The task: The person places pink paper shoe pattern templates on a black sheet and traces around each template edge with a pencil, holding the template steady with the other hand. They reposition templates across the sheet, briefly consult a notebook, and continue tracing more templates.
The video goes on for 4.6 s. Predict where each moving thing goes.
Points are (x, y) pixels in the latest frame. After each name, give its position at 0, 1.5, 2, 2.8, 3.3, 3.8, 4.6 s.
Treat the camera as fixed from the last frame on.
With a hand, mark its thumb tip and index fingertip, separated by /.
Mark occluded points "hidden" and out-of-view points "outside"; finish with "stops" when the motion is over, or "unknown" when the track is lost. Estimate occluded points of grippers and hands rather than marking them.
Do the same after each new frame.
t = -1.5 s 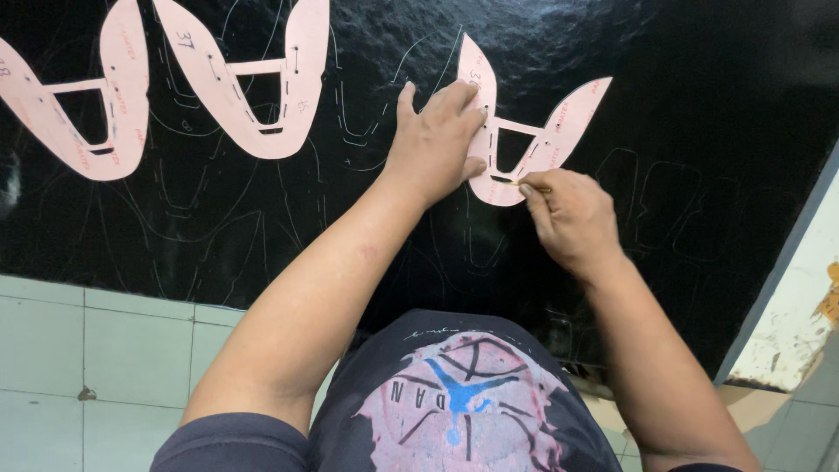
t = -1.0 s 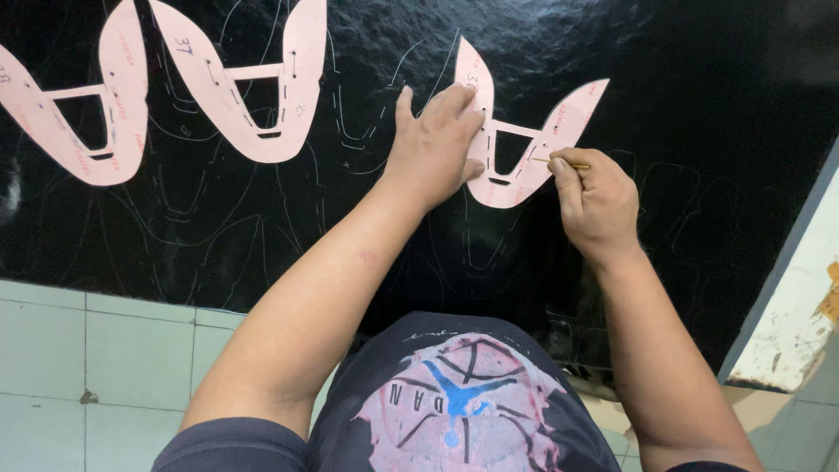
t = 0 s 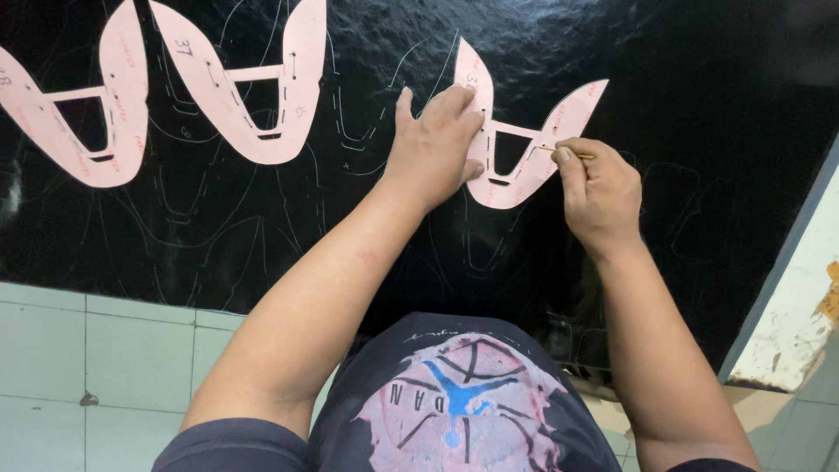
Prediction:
thin gold tracing pen: (568, 152) (575, 155) (591, 130) (516, 110) (517, 126) (524, 138) (513, 171)
right hand: (563, 149)/(563, 146) (561, 150)/(561, 146) (579, 128)/(575, 125) (502, 110)/(496, 104) (501, 128)/(495, 123) (508, 141)/(506, 134) (502, 169)/(500, 160)

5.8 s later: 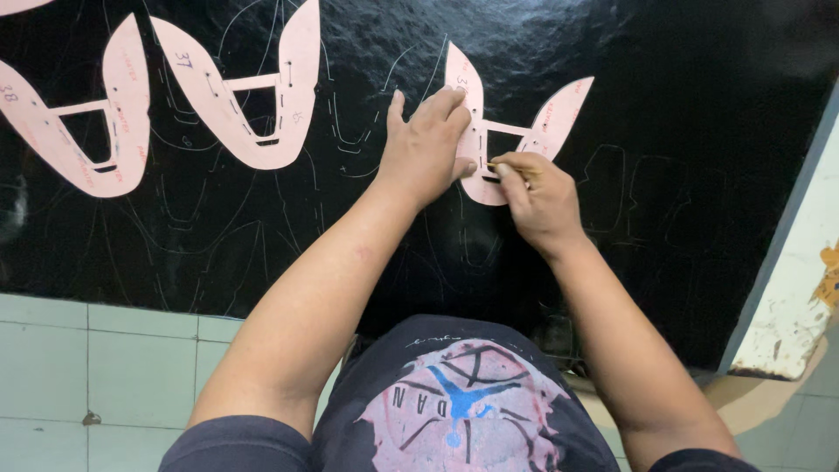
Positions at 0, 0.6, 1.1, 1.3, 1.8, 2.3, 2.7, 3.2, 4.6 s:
pink shoe template marked 36: (506, 130) (452, 237) (427, 252) (427, 252) (427, 260) (425, 255) (429, 253) (440, 260) (490, 132)
thin gold tracing pen: (513, 167) (522, 277) (511, 275) (505, 253) (516, 247) (500, 233) (502, 231) (543, 225) (588, 232)
left hand: (471, 170)/(470, 114) (417, 272)/(431, 230) (277, 293)/(263, 251) (277, 292)/(264, 250) (284, 289)/(271, 248) (378, 280)/(376, 247) (415, 256)/(394, 183) (418, 249)/(388, 180) (460, 126)/(446, 98)
right hand: (505, 168)/(500, 161) (519, 279)/(526, 259) (504, 278)/(510, 264) (504, 265)/(499, 248) (522, 254)/(517, 243) (490, 229)/(484, 215) (492, 225)/(487, 212) (535, 214)/(524, 204) (586, 222)/(574, 213)

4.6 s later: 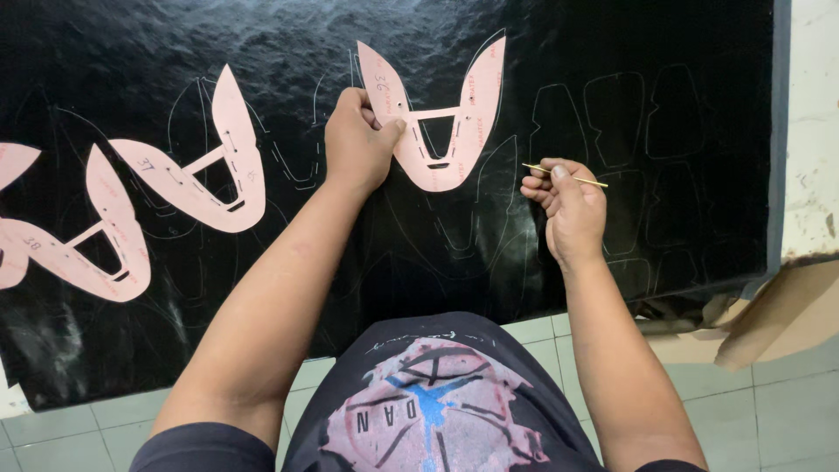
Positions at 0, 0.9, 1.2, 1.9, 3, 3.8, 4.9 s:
pink shoe template marked 36: (435, 115) (439, 116) (439, 116) (443, 116) (444, 116) (362, 169) (399, 268)
thin gold tracing pen: (565, 174) (551, 164) (536, 144) (535, 135) (499, 149) (614, 205) (437, 199)
left hand: (401, 123)/(378, 102) (405, 127)/(379, 111) (407, 123)/(382, 109) (409, 121)/(385, 106) (408, 119)/(383, 106) (320, 191)/(312, 180) (321, 360)/(322, 345)
right hand: (559, 165)/(545, 161) (539, 156)/(534, 151) (525, 137)/(519, 130) (524, 129)/(520, 124) (487, 147)/(488, 139) (598, 213)/(591, 192) (418, 316)/(421, 318)

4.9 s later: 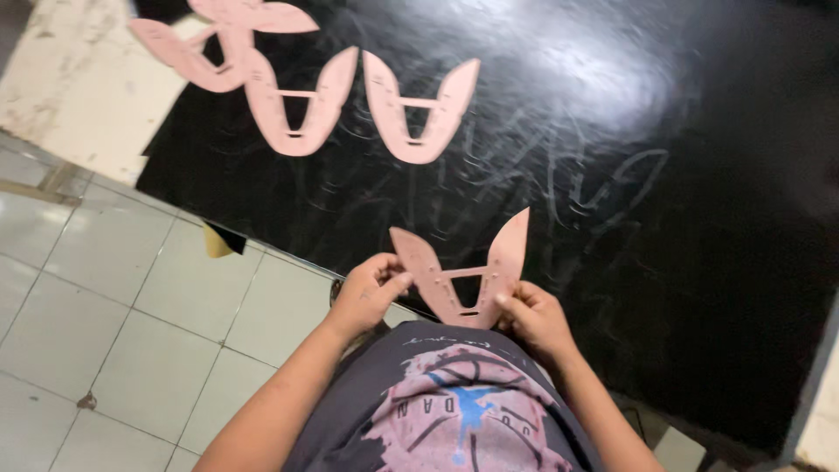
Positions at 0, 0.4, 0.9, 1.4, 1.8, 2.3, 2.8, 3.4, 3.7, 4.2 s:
pink shoe template marked 36: (464, 273) (424, 117) stops
thin gold tracing pen: (591, 207) (546, 172) (480, 239) (420, 300) (417, 303) (420, 308) (416, 308) (412, 302) (411, 302) (420, 320)
large glossy black sheet: (524, 170) (524, 170) (415, 157) (414, 163) (411, 186) (384, 219) (387, 202) (413, 191) (429, 166) (436, 182)
left hand: (411, 276)/(412, 268) (187, 168)/(170, 147) (119, 135)/(125, 139) (99, 131)/(110, 143) (138, 219)/(153, 211) (129, 296)/(148, 290) (110, 272)/(130, 249) (103, 181)/(121, 183) (107, 167)/(130, 174) (92, 193)/(108, 210)
right hand: (501, 296)/(499, 301) (525, 165)/(530, 166) (417, 275)/(404, 299) (414, 275)/(406, 296) (410, 279)/(405, 302) (413, 286)/(409, 308) (409, 284)/(403, 306) (405, 277)/(399, 300) (403, 276)/(399, 296) (410, 292)/(408, 311)

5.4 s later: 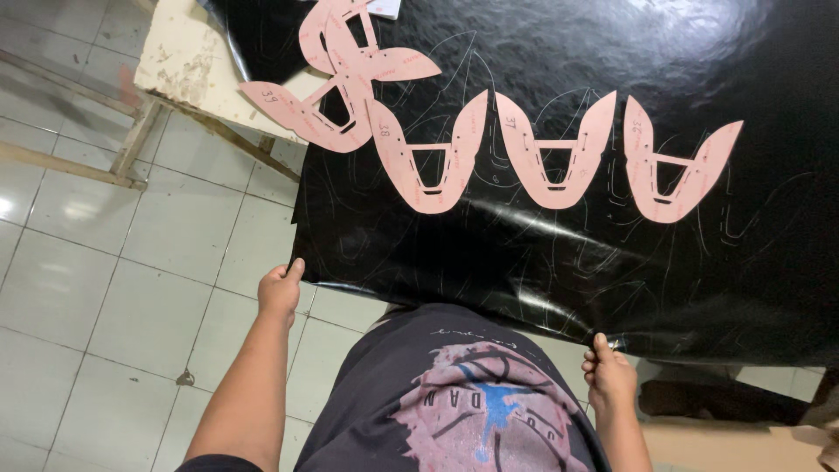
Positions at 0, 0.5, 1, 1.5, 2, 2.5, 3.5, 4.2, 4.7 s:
thin gold tracing pen: (612, 346) (531, 273) (505, 199) (556, 35) outside hidden hidden hidden outside
large glossy black sheet: (570, 184) (585, 128) (585, 128) (585, 128) (585, 128) (585, 128) outside outside outside
pink shoe template marked 38: (429, 148) (429, 148) (456, 141) (492, 101) stops
pink shoe template marked 39: (320, 94) (320, 94) (343, 111) (357, 118) (357, 118) (357, 118) hidden hidden hidden
left hand: (304, 250)/(307, 266) (313, 192)/(313, 187) (296, 124)/(292, 114) (299, 84)/(271, 45) (299, 105)/(275, 70) (293, 82)/(271, 46) outside outside outside
right hand: (597, 319)/(592, 336) (513, 271)/(509, 271) (487, 200)/(483, 208) (536, 36)/(556, 34) outside outside outside outside outside

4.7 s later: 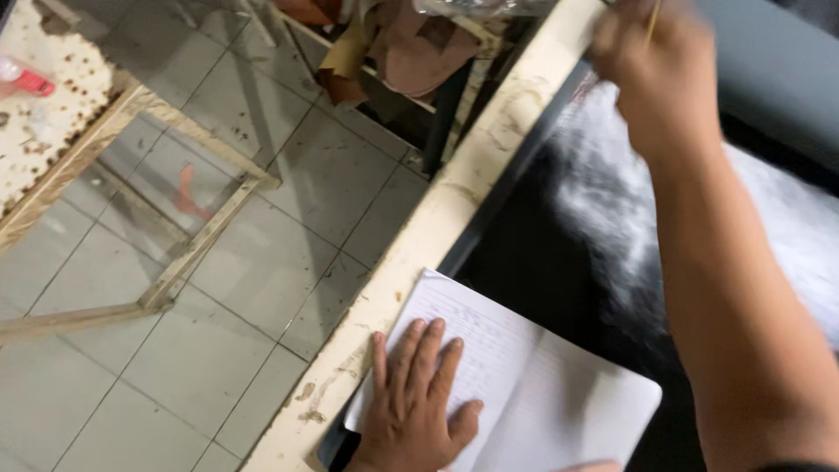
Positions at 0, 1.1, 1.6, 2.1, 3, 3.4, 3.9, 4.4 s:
thin gold tracing pen: (652, 24) hidden hidden hidden hidden hidden (675, 424) hidden
open lined notebook: (511, 400) (508, 364) (556, 298) (589, 226) hidden hidden (593, 197) (606, 183)
left hand: (474, 404)/(451, 342) (428, 306)/(376, 258) (475, 278)/(473, 254) (562, 253)/(552, 196) (375, 426)/(377, 374) (376, 423)/(377, 366) (352, 390)/(339, 349) (339, 403)/(328, 364)
right hand: (605, 64)/(591, 61) outside outside outside outside outside (656, 413)/(662, 378) (673, 219)/(686, 220)

